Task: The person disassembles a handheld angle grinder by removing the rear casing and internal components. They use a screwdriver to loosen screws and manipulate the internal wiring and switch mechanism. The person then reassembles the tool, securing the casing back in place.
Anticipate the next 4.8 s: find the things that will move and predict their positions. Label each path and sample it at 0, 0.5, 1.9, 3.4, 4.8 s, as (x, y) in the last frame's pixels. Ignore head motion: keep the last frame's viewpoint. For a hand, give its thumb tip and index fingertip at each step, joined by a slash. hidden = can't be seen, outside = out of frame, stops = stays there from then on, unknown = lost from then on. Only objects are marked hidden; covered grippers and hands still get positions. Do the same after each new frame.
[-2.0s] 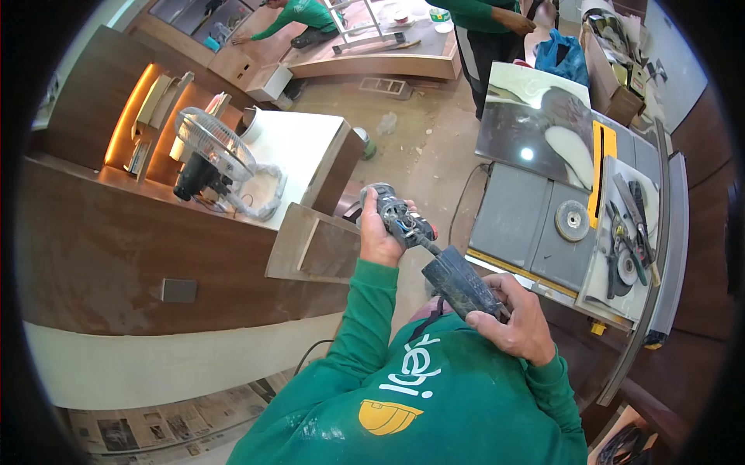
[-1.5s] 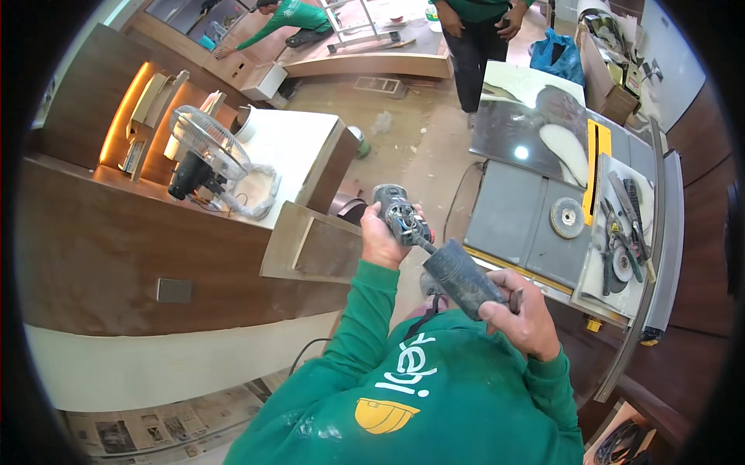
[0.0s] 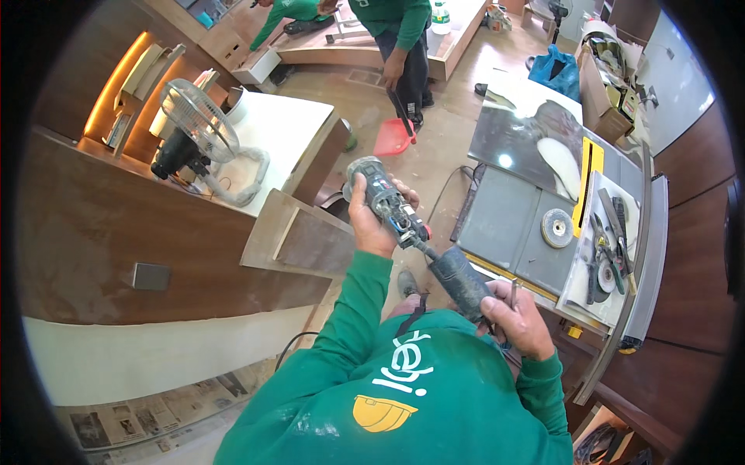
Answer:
angle grinder body: (381, 198) (344, 157) (334, 151) (325, 153) (342, 153)
dark rear grinder casing: (461, 281) (443, 290) (441, 251) (434, 245) (442, 256)
dark-handled screwdriver: (512, 305) (486, 322) (493, 288) (487, 280) (494, 285)
left hand: (358, 175)/(388, 177) (301, 156)/(354, 126) (288, 140)/(328, 102) (278, 146)/(325, 113) (303, 146)/(349, 116)
right hand: (484, 304)/(476, 298) (460, 323)/(465, 286) (490, 254)/(445, 254) (456, 292)/(457, 263) (467, 298)/(451, 271)

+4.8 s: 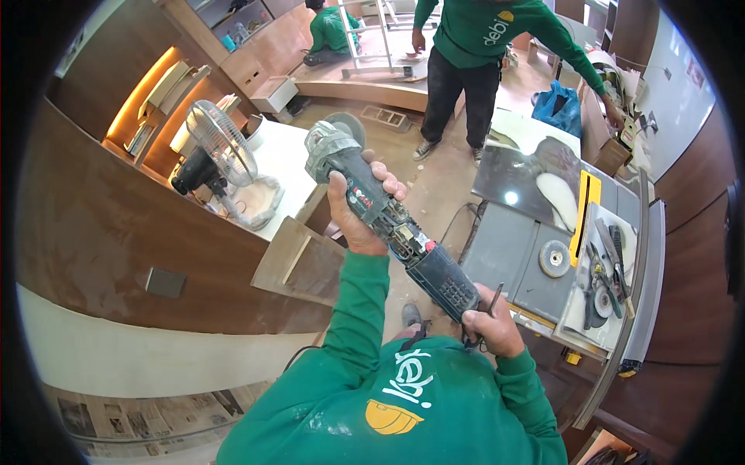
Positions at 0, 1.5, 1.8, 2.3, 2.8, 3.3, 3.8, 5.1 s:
angle grinder body: (359, 186) (386, 183) (389, 186) (388, 197) (402, 197) (406, 200) (438, 206) (395, 187)
dark rear grinder casing: (443, 281) (450, 270) (446, 268) (448, 271) (459, 277) (462, 277) (470, 273) (434, 271)
dark-handled screwdriver: (490, 308) (496, 302) (489, 299) (489, 304) (498, 301) (500, 302) (508, 295) (483, 308)
left hand: (325, 177)/(366, 153) (368, 182)/(403, 153) (378, 185)/(406, 159) (375, 202)/(404, 168) (398, 211)/(422, 173) (416, 209)/(430, 182) (409, 179)/(446, 174) (362, 181)/(409, 153)
right hand: (465, 319)/(452, 296) (466, 303)/(455, 280) (462, 303)/(453, 277) (463, 307)/(459, 279) (462, 308)/(464, 277) (459, 305)/(466, 269) (474, 308)/(467, 266) (420, 307)/(436, 248)

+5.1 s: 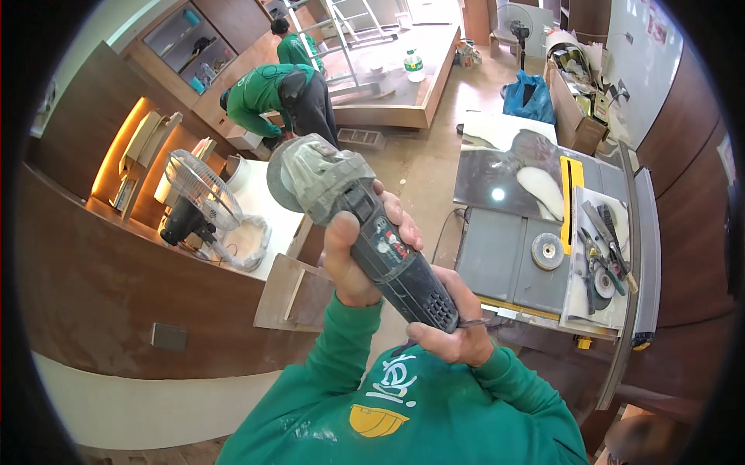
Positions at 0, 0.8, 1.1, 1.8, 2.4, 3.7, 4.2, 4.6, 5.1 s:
angle grinder body: (365, 223) (376, 240) (380, 253) (368, 245) (363, 241) (340, 232) (335, 225) (339, 228) (345, 227)
dark rear grinder casing: (420, 295) (408, 283) (407, 286) (413, 283) (410, 284) (401, 276) (403, 275) (399, 270) (406, 277)
dark-handled screwdriver: (475, 322) (461, 306) (457, 298) (447, 304) (438, 326) (444, 314) (441, 304) (439, 308) (449, 300)
left hand: (331, 225)/(375, 185) (357, 218)/(382, 222) (366, 236)/(387, 235) (351, 218)/(370, 226) (342, 217)/(361, 223) (310, 209)/(341, 217) (309, 204)/(338, 209) (311, 202)/(343, 210) (317, 204)/(353, 212)
right hand: (412, 333)/(419, 272) (416, 330)/(423, 266) (422, 314)/(421, 280) (420, 309)/(428, 273) (416, 317)/(431, 275) (430, 319)/(437, 310) (433, 312)/(437, 317) (426, 311)/(433, 301) (423, 310)/(428, 291)

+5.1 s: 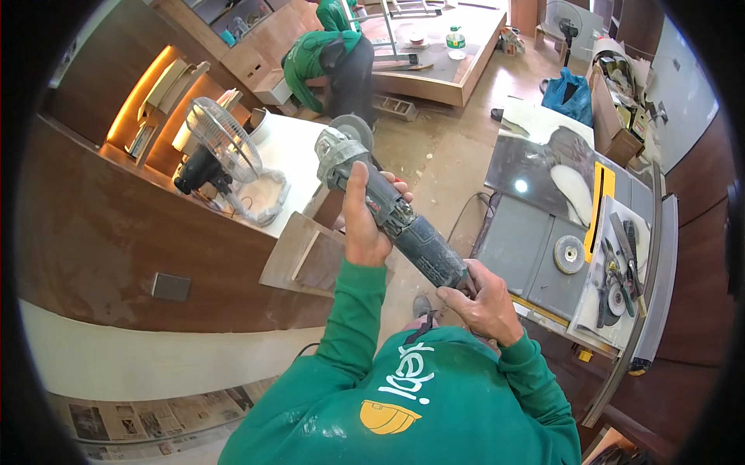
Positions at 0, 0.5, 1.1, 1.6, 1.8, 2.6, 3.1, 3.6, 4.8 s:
angle grinder body: (375, 191) (389, 191) (366, 197) (365, 196) (378, 195) (392, 205) (398, 208) (403, 204) (408, 206)
dark rear grinder casing: (431, 253) (437, 256) (432, 265) (431, 284) (431, 282) (441, 289) (440, 296) (445, 311) (451, 293)
dark-handled screwdriver: (470, 285) (473, 285) (452, 312) (486, 295) (453, 303) (452, 307) (448, 313) (474, 297) (469, 292)
left hand: (349, 162)/(385, 176) (365, 173)/(392, 177) (324, 195)/(373, 167) (316, 189)/(379, 167) (330, 186)/(392, 172) (342, 192)/(404, 177) (358, 191)/(410, 188) (363, 187)/(417, 184) (369, 189)/(422, 186)
right hand: (443, 291)/(450, 272) (443, 290)/(449, 277) (429, 307)/(459, 270) (437, 302)/(455, 229) (420, 311)/(423, 235) (426, 313)/(453, 246) (425, 324)/(451, 267) (462, 274)/(446, 252) (436, 312)/(456, 263)

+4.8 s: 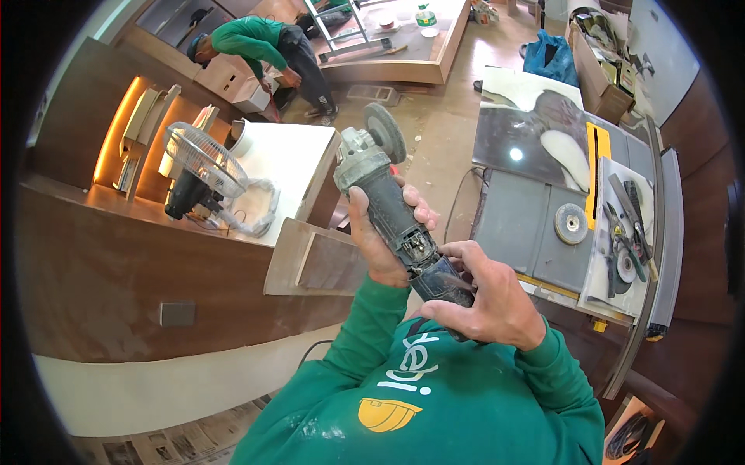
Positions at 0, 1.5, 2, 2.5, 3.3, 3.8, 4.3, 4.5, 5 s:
angle grinder body: (387, 202) (407, 203) stops
dark rear grinder casing: (443, 288) (459, 303) (458, 308) (460, 300) (453, 302) (454, 307) stops
dark-handled screwdriver: (462, 285) (504, 260) (487, 219) (492, 243) (488, 222) (484, 217) (481, 227) (487, 233) (476, 228)
left hand: (343, 191)/(398, 179) (368, 180)/(418, 180) (372, 178)/(419, 183) (374, 179)/(420, 176) (368, 179)/(416, 177) (368, 181)/(420, 178) (368, 185)/(426, 179) (371, 187)/(434, 182) (371, 182)/(424, 184)
right hand: (429, 311)/(446, 255) (462, 253)/(457, 247) (461, 254)/(460, 250) (458, 256)/(460, 244) (456, 258)/(459, 253) (462, 260)/(464, 255) (461, 265)/(465, 260) (457, 269)/(466, 263) (451, 255)/(460, 252)

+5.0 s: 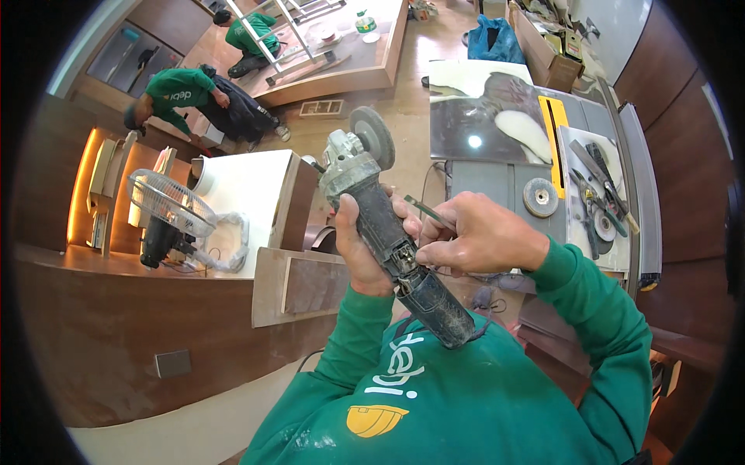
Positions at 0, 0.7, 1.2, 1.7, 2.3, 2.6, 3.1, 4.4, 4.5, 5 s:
angle grinder body: (375, 214) (389, 217) (379, 217) (392, 221) (396, 227) (378, 223) (374, 217) (365, 215) (373, 211) (381, 198)
dark rear grinder casing: (436, 308) (445, 308) (440, 307) (445, 315) (447, 317) (442, 311) (442, 313) (440, 296) (449, 289) (462, 274)
dark-handled screwdriver: (445, 222) (447, 221) (460, 232) (453, 245) (449, 243) (458, 253) (459, 238) (485, 308) (490, 314) hidden
left hand: (332, 197)/(385, 189) (350, 202)/(398, 190) (337, 203)/(387, 190) (352, 201)/(398, 192) (361, 199)/(406, 204) (336, 205)/(387, 193) (328, 208)/(385, 192) (325, 198)/(367, 194) (334, 190)/(373, 187) (345, 181)/(383, 177)
right hand: (425, 254)/(434, 249) (443, 262)/(450, 254) (433, 263)/(437, 261) (446, 272)/(448, 260) (447, 266)/(451, 259) (446, 269)/(440, 273) (439, 262)/(438, 266) (456, 347)/(453, 265) (454, 336)/(462, 263) (475, 306)/(471, 262)

